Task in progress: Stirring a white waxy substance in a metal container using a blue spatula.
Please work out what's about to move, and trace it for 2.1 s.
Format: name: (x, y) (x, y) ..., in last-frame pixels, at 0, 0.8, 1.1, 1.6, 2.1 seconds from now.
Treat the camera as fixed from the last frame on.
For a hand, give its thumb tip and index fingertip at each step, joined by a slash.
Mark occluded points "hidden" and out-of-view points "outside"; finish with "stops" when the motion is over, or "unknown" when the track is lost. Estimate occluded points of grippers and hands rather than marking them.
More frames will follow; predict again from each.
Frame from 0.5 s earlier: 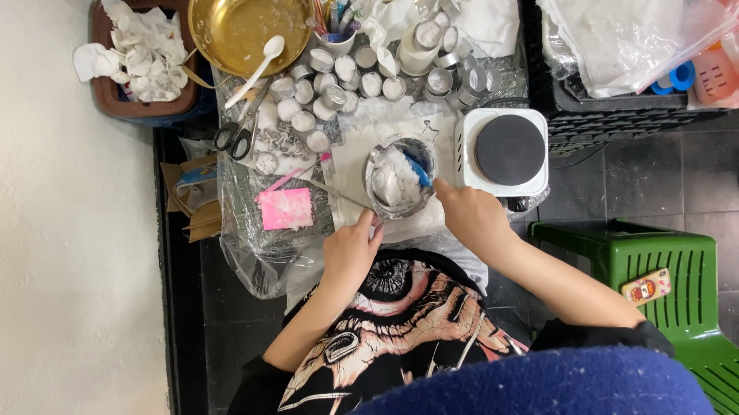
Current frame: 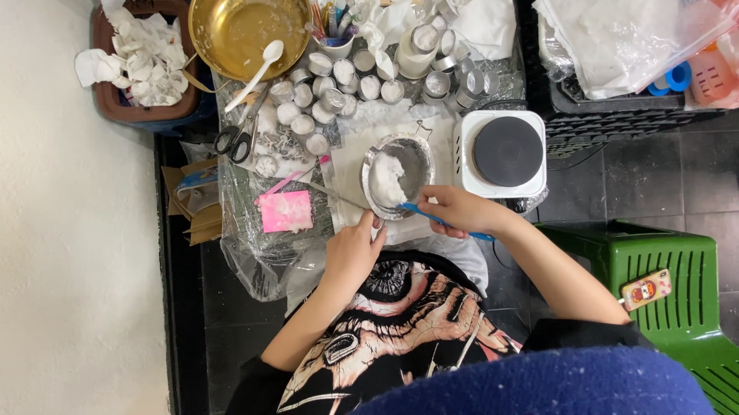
blue spatula: (436, 219) (410, 173) (408, 180) (399, 188) (415, 179)
right hand: (419, 206)/(421, 216) (450, 199)/(426, 181) (449, 200)/(425, 183) (443, 208)/(413, 191) (461, 196)/(431, 182)

